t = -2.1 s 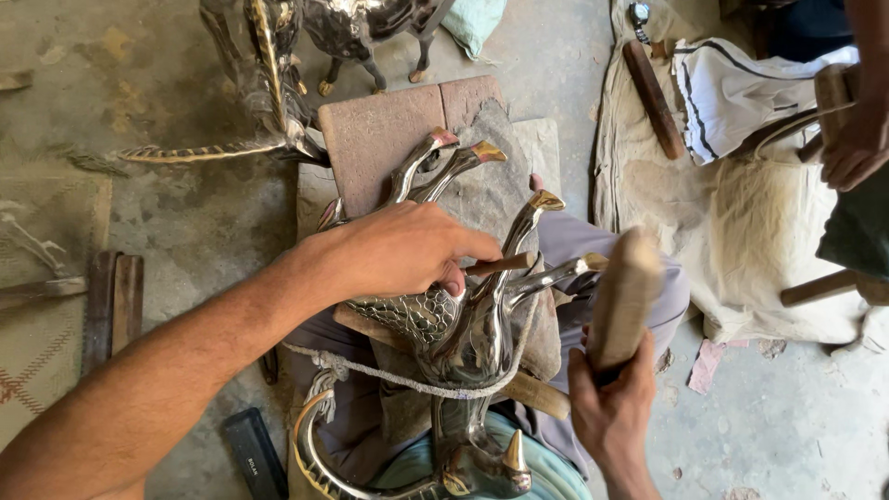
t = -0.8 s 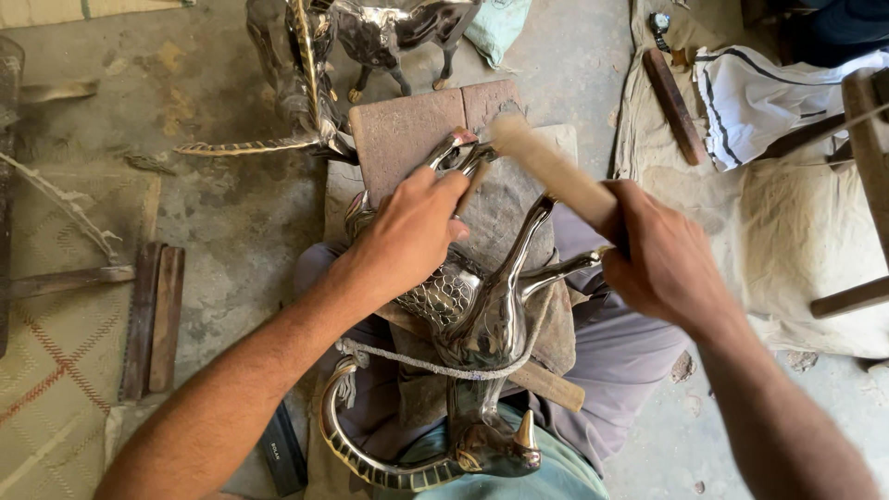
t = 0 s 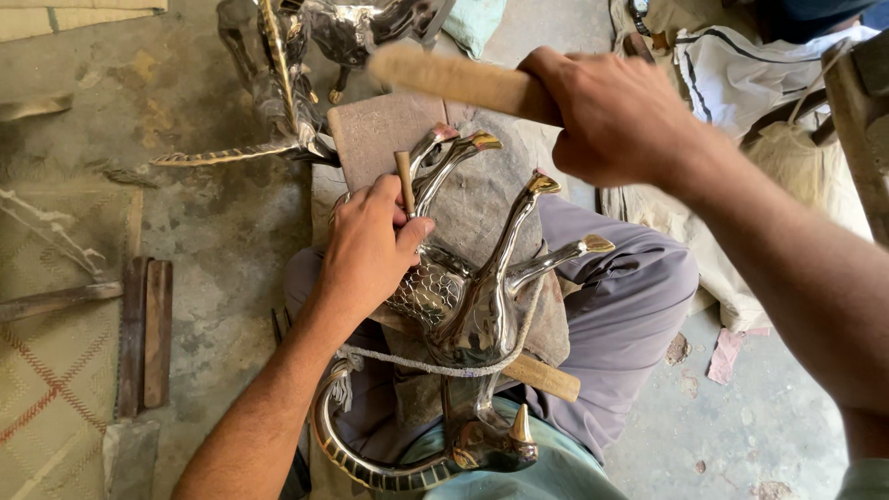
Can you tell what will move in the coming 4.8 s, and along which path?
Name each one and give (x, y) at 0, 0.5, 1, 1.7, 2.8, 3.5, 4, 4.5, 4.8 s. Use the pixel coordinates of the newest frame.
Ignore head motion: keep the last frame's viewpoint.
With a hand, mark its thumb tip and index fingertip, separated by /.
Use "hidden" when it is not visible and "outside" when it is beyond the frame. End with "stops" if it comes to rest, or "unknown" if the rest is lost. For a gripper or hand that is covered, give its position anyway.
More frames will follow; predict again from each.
wooden striking bat: (521, 94) (582, 216) (598, 286) (602, 191) (494, 104) (575, 190) (568, 288) (620, 194) (547, 196)
small engraving chisel: (407, 192) (464, 217) (441, 213) (458, 205) (367, 207) (438, 214) (455, 253) (438, 203) (431, 203)
left hand: (430, 223)/(405, 209) (454, 247)/(461, 212) (450, 239)/(463, 221) (455, 233)/(457, 196) (400, 224)/(375, 224) (442, 247)/(436, 219) (435, 258)/(457, 244) (436, 234)/(438, 197) (431, 236)/(423, 213)
right hand: (585, 126)/(554, 106) (613, 248)/(608, 209) (603, 322)/(619, 271) (587, 266)/(603, 224) (502, 98)/(472, 101) (612, 224)/(581, 182) (586, 314)/(601, 267) (578, 263)/(605, 218) (583, 220)/(572, 171)

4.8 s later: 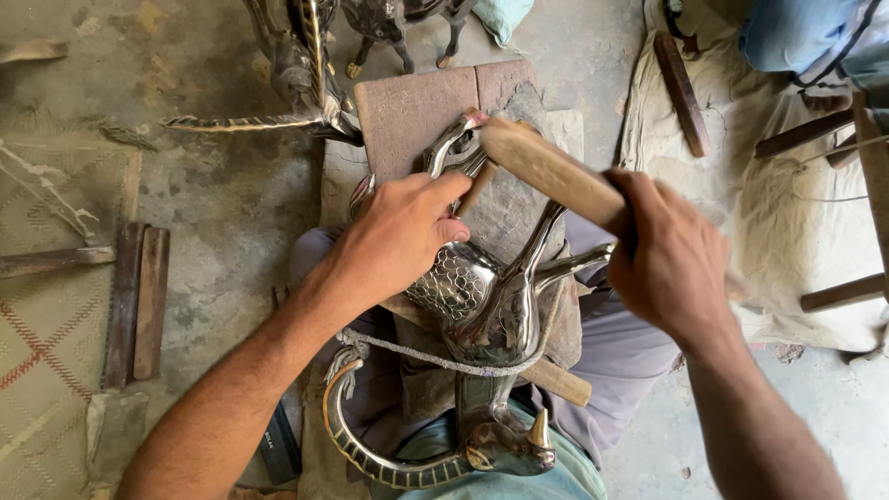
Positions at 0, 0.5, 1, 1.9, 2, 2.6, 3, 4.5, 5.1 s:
wooden striking bat: (590, 197) (639, 245) (670, 292) (604, 293) (621, 282) (579, 266) (558, 237) (315, 75) (236, 144)
small engraving chisel: (471, 194) (436, 171) (490, 224) (474, 238) (476, 236) (456, 218) (437, 212) (315, 206) (318, 240)
left hand: (468, 229)/(461, 204) (446, 205)/(441, 169) (469, 247)/(500, 207) (430, 232)/(484, 227) (425, 232)/(477, 227) (424, 233)/(455, 213) (414, 237)/(430, 205) (344, 220)/(328, 213) (343, 241)/(331, 236)
right hand: (627, 225)/(621, 173) (602, 304)/(631, 272) (604, 327)/(630, 310) (579, 322)/(617, 303) (573, 325)/(612, 305) (562, 305)/(598, 280) (553, 280)/(592, 248) (384, 74)/(325, 30) (269, 101)/(231, 90)

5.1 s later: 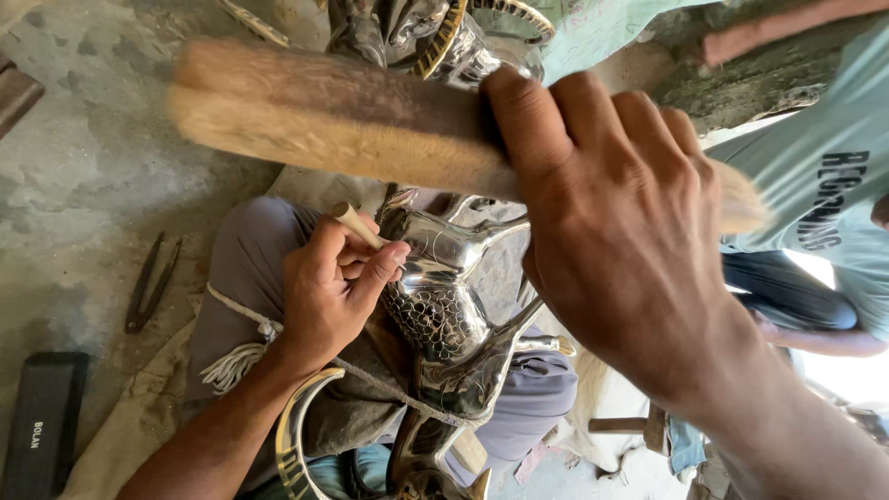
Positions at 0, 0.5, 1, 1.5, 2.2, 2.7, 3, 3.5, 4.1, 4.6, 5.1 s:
wooden striking bat: (465, 142) (567, 213) (593, 316) (631, 354) (597, 355) (586, 374) (638, 367) (652, 301) (549, 369) (564, 367) (609, 284)
small engraving chisel: (367, 235) (342, 233) (316, 230) (515, 256) (529, 295) (513, 262) (525, 285) (481, 261) (510, 313) (505, 281) (478, 258)
left hand: (397, 249)/(379, 238) (396, 274)/(382, 265) (363, 256)/(348, 244) (514, 285)/(513, 248) (502, 284)/(533, 288) (501, 286)/(506, 267) (504, 297)/(529, 274) (495, 284)/(474, 266) (480, 288)/(521, 306) (495, 295)/(515, 277) (482, 283)/(486, 258)
right hand: (538, 138)/(513, 107) (511, 184)/(514, 163) (661, 317)/(670, 261) (595, 384)/(623, 363) (569, 397)/(600, 359) (549, 407)/(593, 376) (576, 386)/(621, 366) (669, 314)/(692, 264) (550, 405)/(590, 377) (556, 402)/(591, 370) (623, 323)/(639, 277)

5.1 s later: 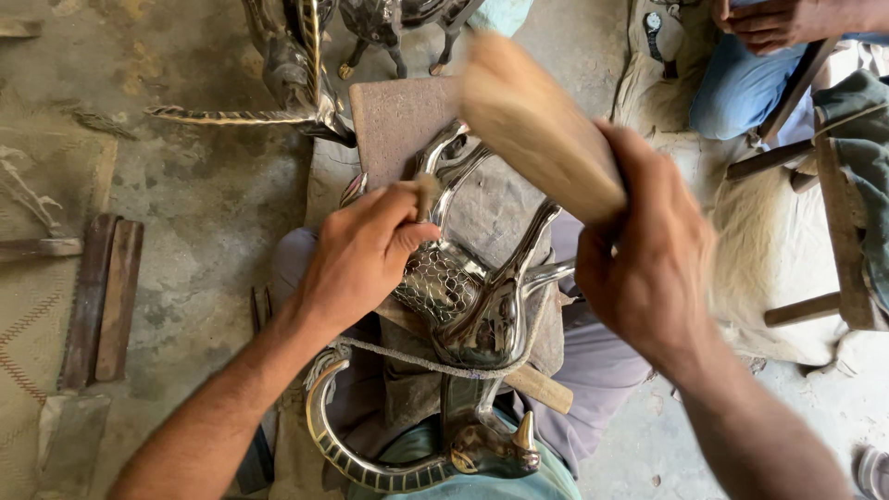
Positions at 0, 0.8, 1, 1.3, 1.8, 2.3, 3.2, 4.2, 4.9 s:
wooden striking bat: (569, 167) (588, 277) (622, 304) (580, 277) (594, 234) (607, 152) (569, 281) (546, 137) (562, 283)
small engraving chisel: (422, 206) (492, 242) (492, 250) (444, 205) (444, 223) (400, 205) (465, 240) (373, 201) (462, 242)
left hand: (439, 227)/(432, 200) (441, 232)/(484, 235) (439, 244)/(480, 242) (445, 230)/(454, 206) (434, 233)/(454, 206) (421, 221)/(398, 214) (430, 237)/(469, 229) (401, 225)/(381, 216) (416, 242)/(460, 234)
right hand: (612, 204)/(598, 141) (606, 309)/(634, 265) (586, 321)/(621, 284) (601, 317)/(613, 266) (607, 259)/(619, 197) (598, 142)/(555, 110) (584, 308)/(608, 267) (533, 136)/(487, 97) (581, 310)/(600, 267)

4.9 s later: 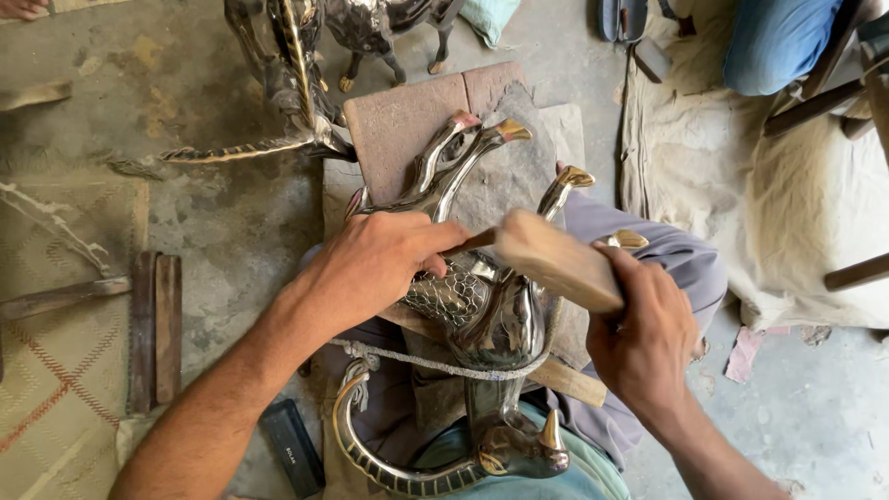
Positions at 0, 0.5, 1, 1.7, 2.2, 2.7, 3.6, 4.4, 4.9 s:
wooden striking bat: (576, 272) (624, 232) (488, 126) (599, 229) (590, 268) (537, 141) (530, 97) (617, 209) (559, 119)
small engraving chisel: (467, 243) (434, 221) (379, 208) (447, 229) (398, 207) (415, 209) (348, 226) (402, 191) (415, 198)
left hand: (421, 249)/(464, 236) (434, 244)/(433, 210) (405, 232)/(383, 223) (409, 244)/(443, 225) (417, 236)/(394, 213) (413, 240)/(407, 214) (379, 233)/(354, 237) (409, 229)/(398, 207) (408, 226)/(405, 195)
right hand: (600, 298)/(615, 252) (622, 280)/(635, 223) (534, 136)/(499, 87) (604, 275)/(601, 222) (613, 299)/(618, 251) (573, 175)/(557, 116) (486, 106)/(415, 70) (640, 265)/(637, 200) (599, 164)/(570, 113)

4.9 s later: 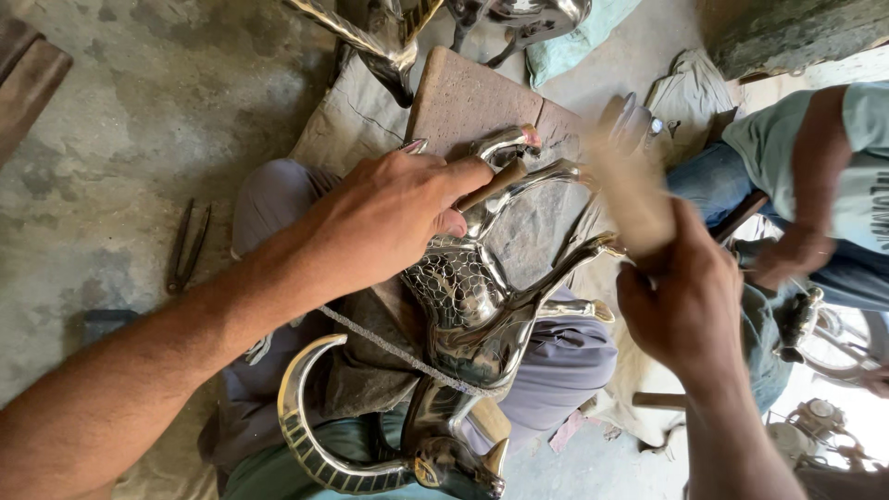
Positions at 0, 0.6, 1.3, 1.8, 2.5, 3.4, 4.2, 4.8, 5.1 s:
wooden striking bat: (636, 201) (628, 176) (676, 195) (739, 295) (629, 160) (638, 151) (692, 212) (592, 106) (708, 180)
small engraving chisel: (483, 190) (413, 159) (465, 199) (531, 227) (450, 184) (431, 192) (525, 201) (427, 178) (386, 187)
left hand: (460, 212)/(474, 181) (441, 191)/(417, 179) (479, 229)/(463, 207) (496, 215)/(537, 212) (463, 219)/(447, 198) (453, 212)/(429, 192) (480, 193)/(531, 177) (449, 215)/(428, 194) (420, 207)/(389, 194)
right hand: (644, 255)/(650, 203) (672, 182)/(648, 142) (717, 209)/(723, 151) (651, 325)/(700, 284) (683, 188)/(674, 153) (668, 117)/(643, 80) (658, 258)/(695, 206) (658, 115)/(647, 76) (625, 159)/(603, 127)

